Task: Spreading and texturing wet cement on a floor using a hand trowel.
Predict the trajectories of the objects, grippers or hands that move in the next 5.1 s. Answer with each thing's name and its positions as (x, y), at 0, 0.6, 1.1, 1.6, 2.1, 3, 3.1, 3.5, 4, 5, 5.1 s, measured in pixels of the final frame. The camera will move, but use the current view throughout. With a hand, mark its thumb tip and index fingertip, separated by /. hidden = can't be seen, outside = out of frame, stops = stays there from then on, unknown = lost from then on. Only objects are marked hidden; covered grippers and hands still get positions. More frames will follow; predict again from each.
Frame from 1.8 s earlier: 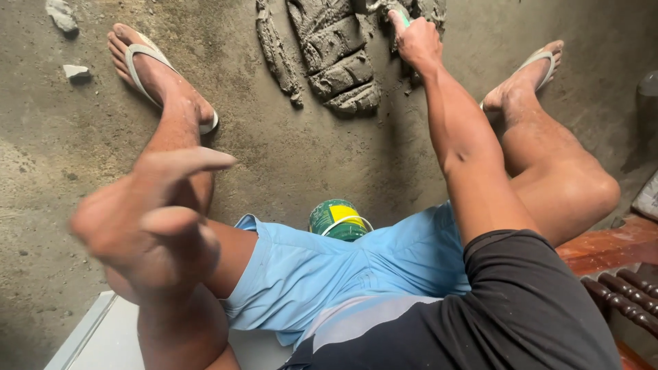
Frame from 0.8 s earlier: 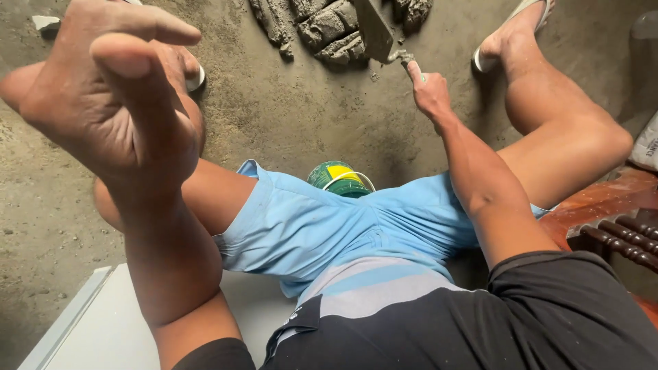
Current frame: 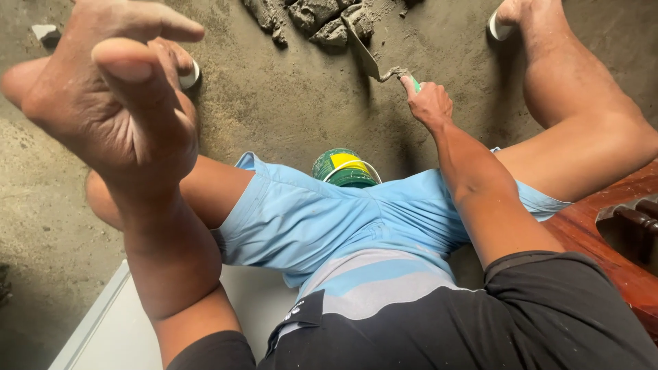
green-handled metal trowel: (392, 72) (409, 48) (382, 40) (400, 35) (388, 26) outside (413, 3) outside outside outside outside
left hand: (120, 60)/(198, 50) (107, 97)/(200, 55) (123, 124)/(201, 67) (75, 124)/(183, 72) (76, 155)/(184, 89) (72, 138)/(177, 77) (71, 155)/(177, 85) (105, 134)/(193, 79) (95, 109)/(183, 60) (111, 105)/(183, 64) (96, 104)/(179, 65)
right hand: (405, 75)/(421, 104) (424, 54)/(431, 87) (394, 42)/(414, 70) (410, 39)/(418, 72) (402, 29)/(415, 59) (418, 2)/(429, 39) (419, 7)/(434, 42) outside/(389, 2) outside outside outside

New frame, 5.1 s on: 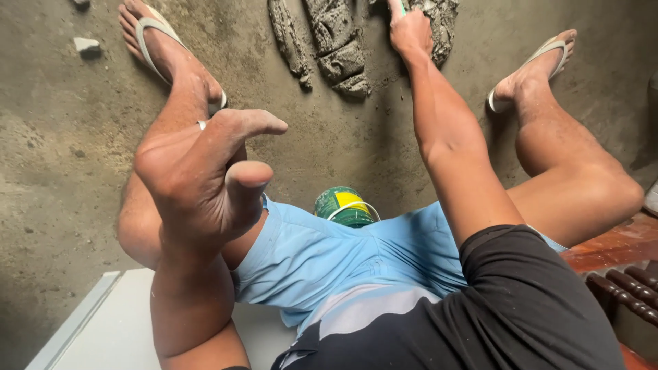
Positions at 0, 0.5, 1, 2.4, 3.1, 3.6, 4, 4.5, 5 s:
green-handled metal trowel: (399, 6) (391, 71) (394, 125) (413, 93) (370, 74) (389, 69) (359, 32) (396, 61) (365, 4)
left hand: (252, 183)/(277, 130) (234, 222)/(273, 154) (264, 225)/(294, 157) (240, 245)/(283, 162) (216, 233)/(271, 156) (201, 269)/(261, 178) (232, 255)/(276, 169) (263, 244)/(284, 174) (221, 249)/(261, 167)
right hand: (392, 0)/(400, 26) (401, 83)/(414, 109) (401, 133)/(415, 153) (422, 100)/(426, 130) (381, 78)/(393, 105) (396, 79)/(400, 108) (366, 46)/(377, 72) (402, 64)/(410, 94) (359, 6)/(365, 33)

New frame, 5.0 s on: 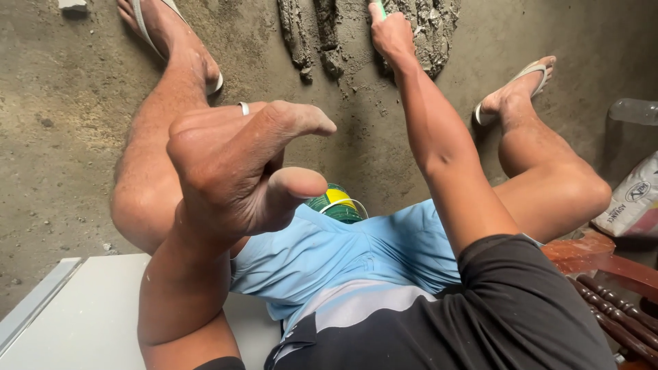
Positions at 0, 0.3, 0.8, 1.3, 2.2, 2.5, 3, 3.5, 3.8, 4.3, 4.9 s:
green-handled metal trowel: (379, 7) (402, 24) (358, 100) (394, 82) (389, 56) (352, 42) (376, 21) (314, 114) (339, 96) (330, 88) (366, 55)
left hand: (314, 194)/(325, 130) (319, 192)/(330, 126) (345, 197)/(353, 124) (347, 194)/(347, 131) (309, 213)/(325, 130) (277, 212)/(313, 129) (274, 198)/(305, 126) (283, 201)/(312, 122) (282, 193)/(312, 120) (280, 198)/(309, 119) (269, 189)/(302, 121)
right hand: (374, 8)/(375, 35) (403, 28)/(406, 57) (369, 113)/(374, 134) (396, 96)/(400, 119) (389, 67)/(391, 94) (359, 61)/(361, 86) (375, 31)/(364, 54) (323, 136)/(337, 144) (343, 119)/(349, 126) (336, 112)/(340, 125) (365, 81)/(360, 92)

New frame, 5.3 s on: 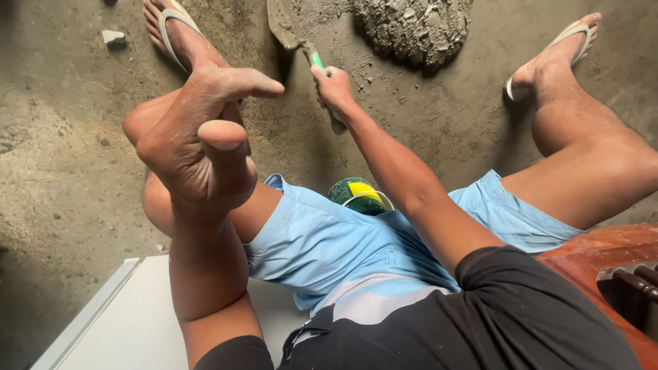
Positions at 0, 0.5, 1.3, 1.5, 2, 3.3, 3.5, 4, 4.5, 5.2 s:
green-handled metal trowel: (304, 45) (359, 52) (339, 104) (341, 93) (379, 130) (377, 45) (359, 41) (333, 116) (338, 125) (346, 136)
left hand: (217, 138)/(275, 94) (227, 155)/(277, 98) (219, 147)/(273, 95) (227, 144)/(278, 94) (245, 119)/(286, 80) outside/(266, 58) (300, 2)/(257, 70) outside/(259, 46) outside/(235, 68) outside/(266, 56)
right hand: (316, 71)/(317, 82) (361, 77)/(361, 92) (347, 124)/(353, 134) (348, 113)/(355, 121) (386, 136)/(405, 150) (363, 111)/(377, 113) (352, 101)/(364, 99) (331, 132)/(337, 124) (328, 122)/(336, 108) (343, 137)/(350, 125)

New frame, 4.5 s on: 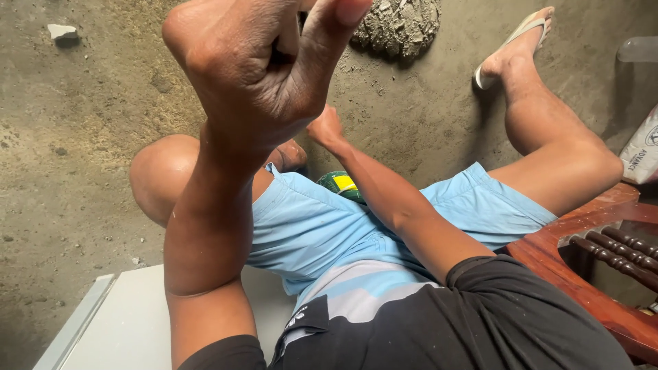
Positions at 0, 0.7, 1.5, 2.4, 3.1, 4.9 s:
green-handled metal trowel: (324, 118) (332, 129) hidden (341, 84) (350, 117) (373, 76)
left hand: outside/(278, 72) outside/(309, 58) outside/(392, 12) outside/(375, 25) outside/(364, 44) unknown
right hand: (315, 116)/(321, 101) (330, 131)/(336, 117) (337, 88)/(343, 79) (341, 114)/(347, 107) (350, 136)/(353, 128) (374, 133)/(378, 126)

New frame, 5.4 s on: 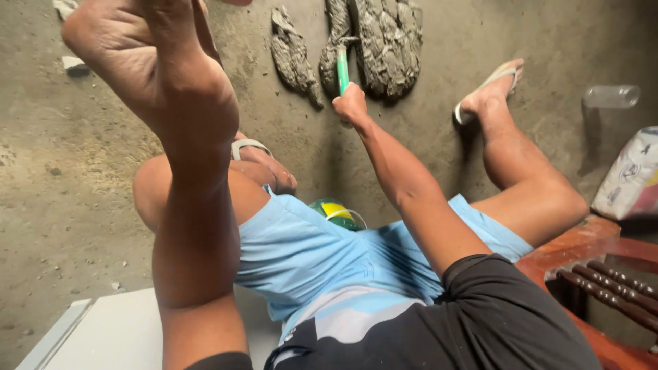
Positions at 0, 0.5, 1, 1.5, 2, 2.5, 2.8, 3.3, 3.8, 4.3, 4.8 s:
green-handled metal trowel: (342, 45) (354, 60) (320, 39) (350, 47) (342, 70) (347, 90) (327, 77) (355, 132) (337, 126) (340, 110) (355, 113)
left hand: outside/(198, 51) outside/(303, 20) outside/(297, 15) (278, 7)/(313, 40) (274, 10)/(308, 47) (290, 16)/(258, 91) (319, 20)/(276, 91) (319, 24)/(276, 90) (346, 21)/(317, 72) (326, 31)/(324, 67) (313, 27)/(293, 79)
right hand: (342, 100)/(346, 96) (352, 122)/(354, 115) (325, 95)/(327, 87) (346, 104)/(348, 97) (345, 126)/(350, 121) (351, 144)/(351, 139) (334, 134)/(334, 128) (346, 180)/(353, 176) (331, 179)/(338, 175) (335, 164)/(340, 159) (356, 167)/(364, 160)

